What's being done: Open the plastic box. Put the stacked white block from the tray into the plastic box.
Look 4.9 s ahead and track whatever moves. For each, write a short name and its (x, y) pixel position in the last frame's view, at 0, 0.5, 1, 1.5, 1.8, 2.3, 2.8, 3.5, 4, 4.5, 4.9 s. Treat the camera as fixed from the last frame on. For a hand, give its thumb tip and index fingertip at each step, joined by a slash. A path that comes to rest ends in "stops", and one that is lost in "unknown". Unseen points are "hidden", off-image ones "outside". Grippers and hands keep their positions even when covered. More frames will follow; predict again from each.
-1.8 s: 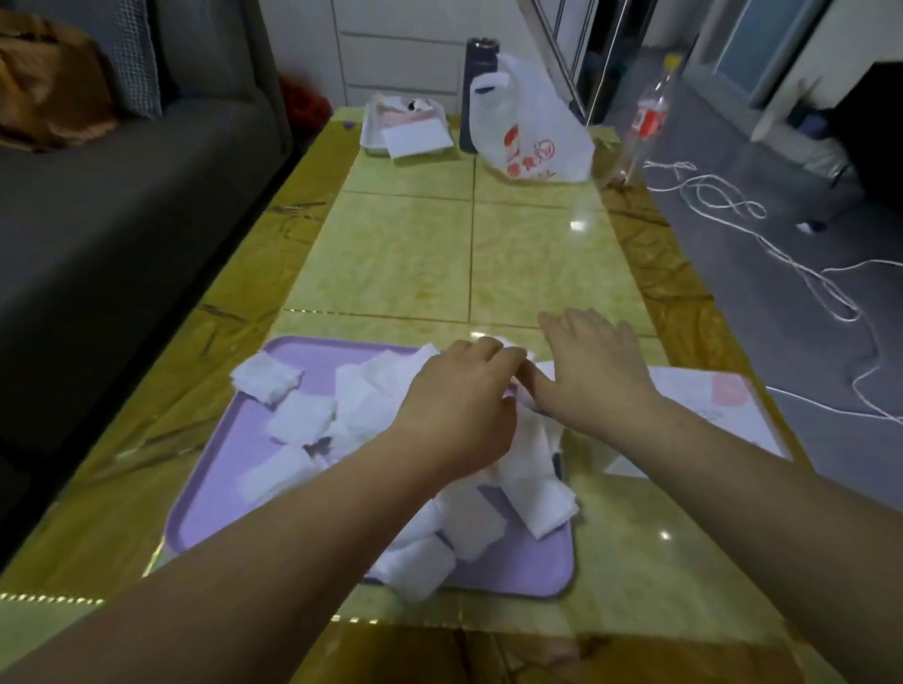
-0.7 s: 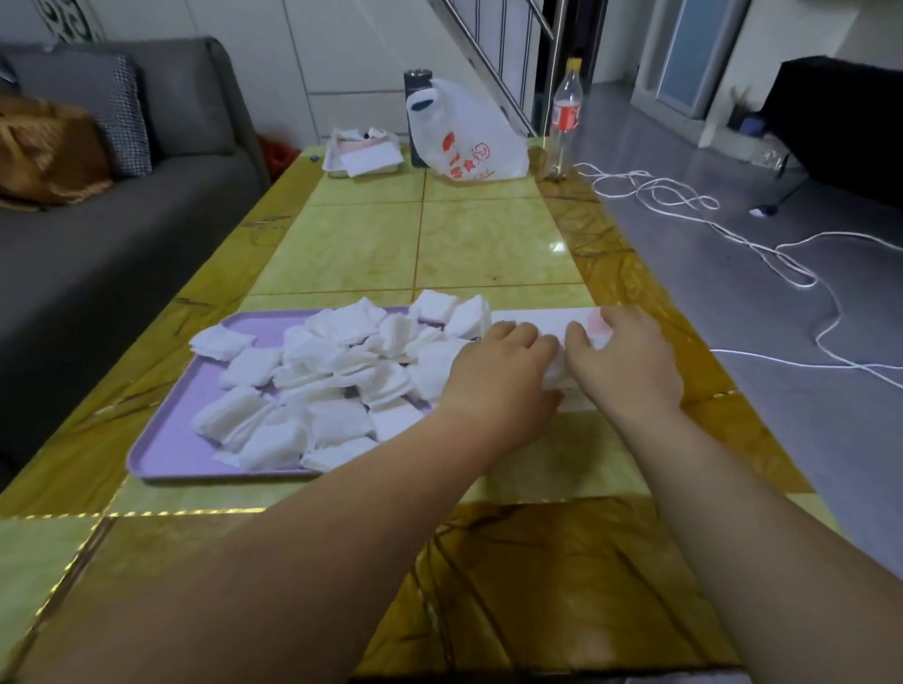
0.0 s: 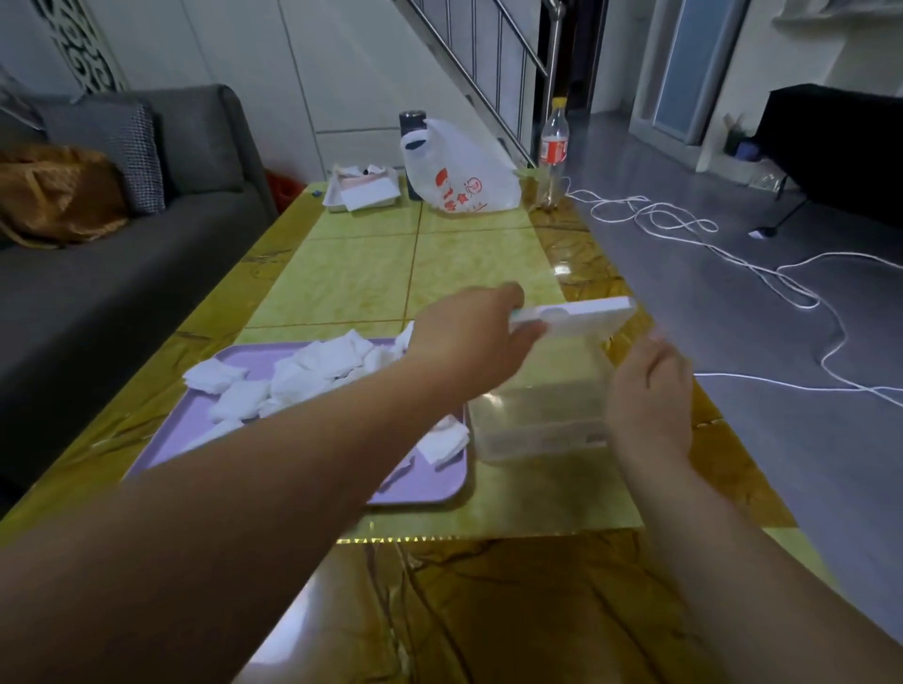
clear plastic box with hinged lid: (547, 398) (586, 379) (587, 378) (573, 382) stops
stack of white pads: hidden hidden hidden (426, 396) (399, 419) (372, 412) (384, 392) (381, 418) (388, 402) (418, 407) (436, 390)
left hand: (540, 315)/(516, 307) (443, 354)/(442, 331) (449, 407)/(465, 342) (392, 449)/(425, 426) (379, 425)/(385, 420) (354, 402)/(365, 404) (360, 399)/(363, 396) (371, 416)/(367, 410) (381, 410)/(373, 409) (396, 453)/(387, 429) (428, 470)/(407, 438)
right hand: (655, 334)/(649, 336) (486, 369)/(508, 315) (488, 382)/(497, 346) (442, 413)/(434, 361) (442, 403)/(417, 391) (423, 451)/(401, 440) (425, 387)/(429, 387) (388, 429)/(376, 415) (396, 419)/(390, 410) (417, 377)/(413, 394) (429, 424)/(429, 404)

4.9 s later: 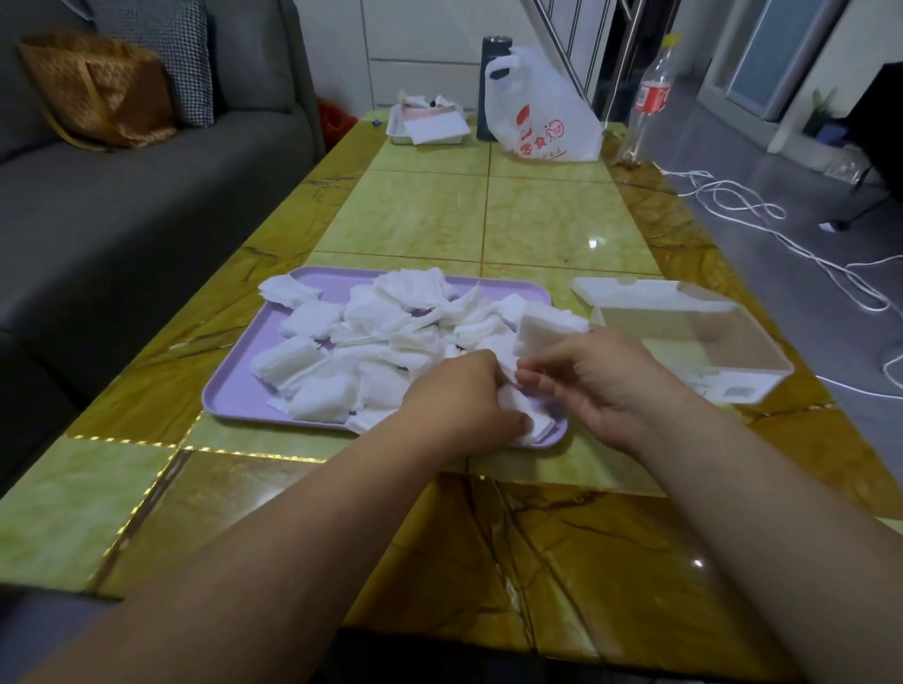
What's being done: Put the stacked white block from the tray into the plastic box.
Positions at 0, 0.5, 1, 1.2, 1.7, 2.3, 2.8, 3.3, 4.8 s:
stack of white pads: (547, 333) (520, 328) (498, 340) (498, 335) (500, 336) (495, 343) (492, 342) (649, 298) hidden
left hand: (532, 414)/(504, 379) (495, 349)/(495, 337) (481, 347)/(478, 339) (484, 338)/(457, 322) (495, 353)/(484, 316) (491, 350)/(478, 349) (497, 365)/(493, 339) (581, 337)/(585, 302) (492, 349)/(500, 335)
right hand: (536, 368)/(531, 348) (540, 330)/(527, 321) (509, 371)/(485, 347) (496, 366)/(478, 340) (503, 362)/(491, 336) (506, 349)/(499, 329) (492, 343)/(482, 343) (640, 299)/(633, 312) (565, 312)/(548, 305)

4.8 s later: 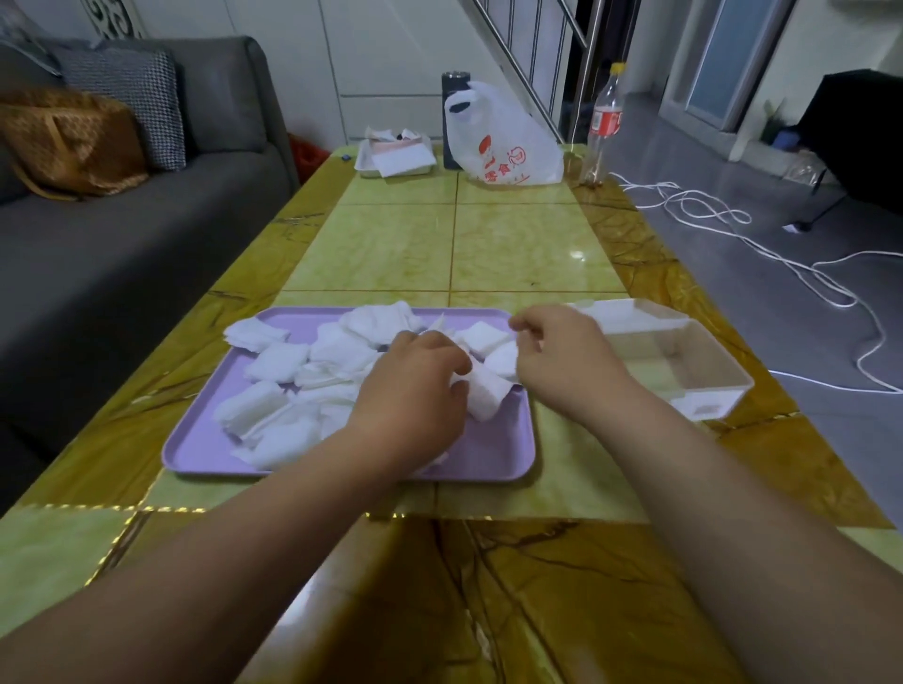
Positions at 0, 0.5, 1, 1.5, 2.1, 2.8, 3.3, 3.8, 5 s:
stack of white pads: (504, 360) (485, 387) (485, 379) (465, 375) (461, 370) (457, 363) (467, 374) (496, 366) (495, 353)
left hand: (456, 383)/(464, 368) (454, 406)/(447, 403) (449, 416)/(448, 383) (455, 392)/(459, 376) (462, 390)/(444, 381) (447, 375)/(450, 375) (482, 416)/(465, 347) (433, 393)/(425, 356) (407, 362)/(405, 356)
right hand: (525, 341)/(510, 335) (502, 382)/(499, 377) (499, 391)/(512, 381) (472, 394)/(462, 347) (470, 337)/(453, 353) (464, 391)/(447, 370) (452, 385)/(467, 396) (506, 364)/(506, 360) (504, 347)/(512, 346)

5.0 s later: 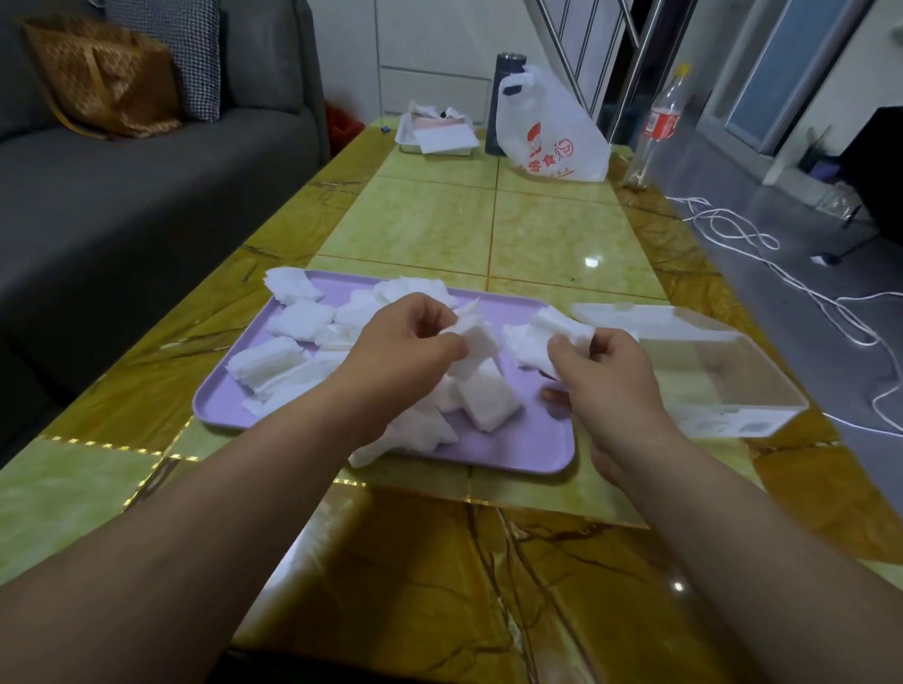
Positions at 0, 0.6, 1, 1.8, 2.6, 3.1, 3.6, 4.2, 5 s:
stack of white pads: (547, 343) (507, 358) (504, 360) (523, 330) (687, 344) (654, 350) (657, 363) stops
stack of white pads: hidden hidden hidden hidden (523, 337) (523, 337) (523, 337) (522, 377) (530, 351)
left hand: (458, 341)/(457, 334) (489, 366)/(490, 352) (487, 359)/(483, 347) (509, 345)/(509, 337) (635, 355)/(612, 327) (637, 350)/(610, 326) (481, 387)/(482, 371) (490, 414)/(477, 399) (460, 377)/(474, 348)
right hand: (556, 338)/(562, 338) (515, 361)/(500, 349) (516, 358)/(500, 360) (524, 351)/(522, 322) (675, 345)/(698, 335) (659, 383)/(662, 329) (543, 376)/(512, 357) (525, 353)/(530, 363) (528, 354)/(547, 332)

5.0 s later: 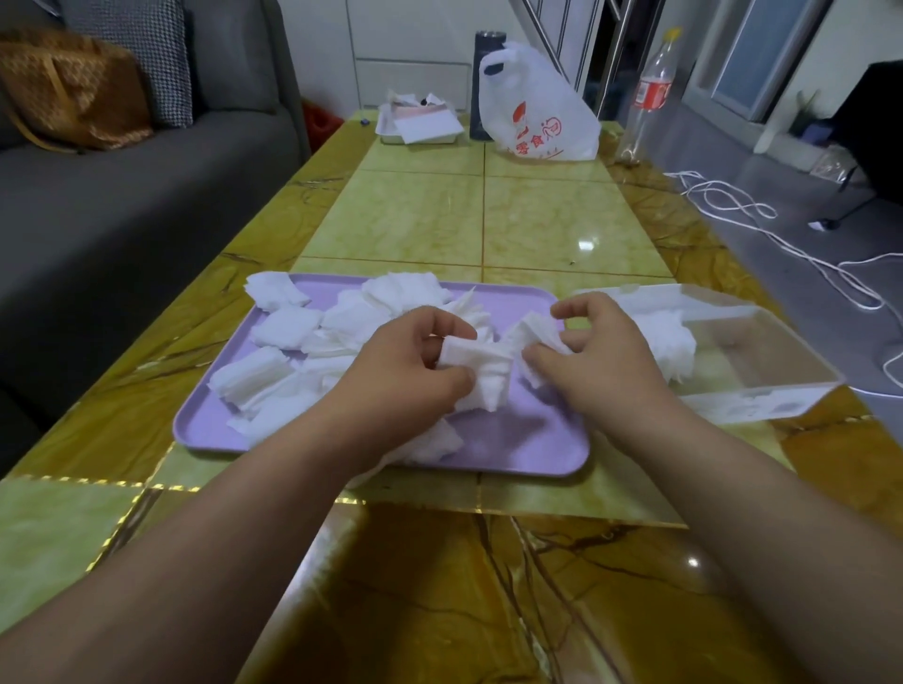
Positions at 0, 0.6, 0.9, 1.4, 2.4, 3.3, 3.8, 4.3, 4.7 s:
stack of white pads: (533, 343) (508, 391) (507, 387) (507, 365) (528, 354) (517, 357) (522, 366) (510, 357) (501, 353)
left hand: (460, 378)/(473, 345) (492, 407)/(492, 380) (495, 388)/(482, 369) (498, 391)/(482, 397) (479, 410)/(474, 377) (486, 415)/(468, 380) (477, 412)/(466, 411) (471, 376)/(476, 358) (458, 358)/(468, 360)
right hand: (531, 347)/(551, 322) (513, 366)/(490, 367) (505, 371)/(487, 372) (521, 376)/(502, 339) (533, 353)/(538, 337) (523, 354)/(528, 347) (533, 367)/(533, 362) (527, 362)/(536, 349) (529, 364)/(531, 349)

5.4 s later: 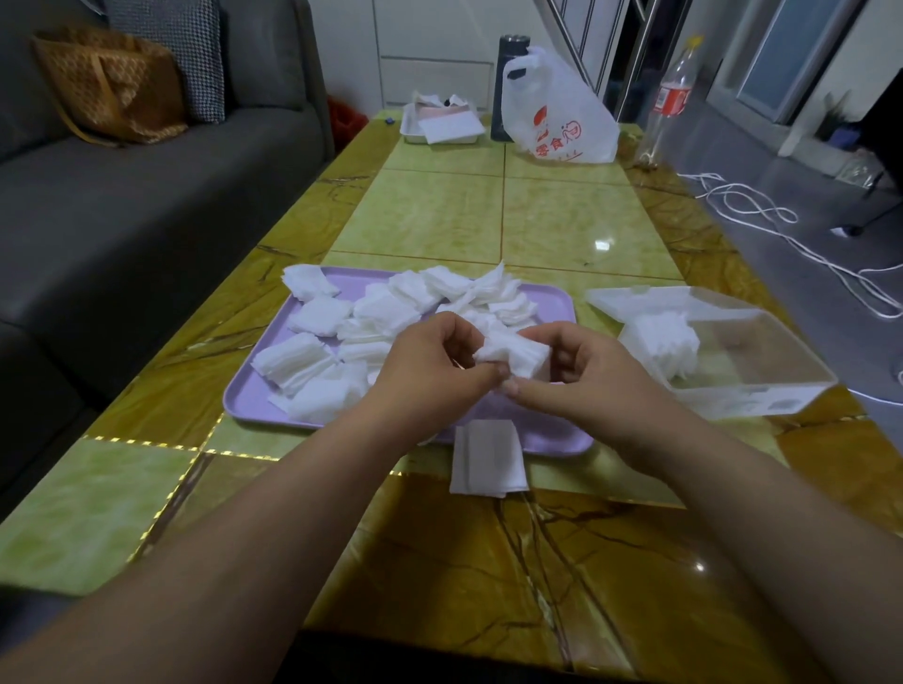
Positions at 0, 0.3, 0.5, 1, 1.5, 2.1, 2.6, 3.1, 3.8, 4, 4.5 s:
stack of white pads: (514, 354) (521, 369) (519, 366) (527, 369) (526, 366) (503, 372) (505, 376) (515, 374) (516, 375) (521, 378) (512, 377)
flat white square pad: (488, 457) (488, 457) (488, 457) (489, 460) (496, 365) (496, 362) (491, 348) (511, 378) hidden hidden hidden
left hand: (501, 365)/(481, 348) (503, 387)/(500, 371) (504, 383)/(497, 375) (497, 460)/(501, 405) (489, 376)/(480, 371) (488, 369)/(478, 355) (473, 336)/(477, 339) (497, 378)/(487, 372) (507, 392)/(490, 347) (509, 407)/(504, 382) (507, 407)/(499, 387)
right hand: (517, 391)/(516, 348) (542, 389)/(515, 351) (535, 393)/(514, 331) (524, 373)/(526, 346) (521, 378)/(519, 345) (523, 381)/(510, 355) (519, 407)/(517, 354) (518, 393)/(522, 358) (530, 407)/(518, 365) (550, 413)/(514, 366) (517, 351)/(506, 344)

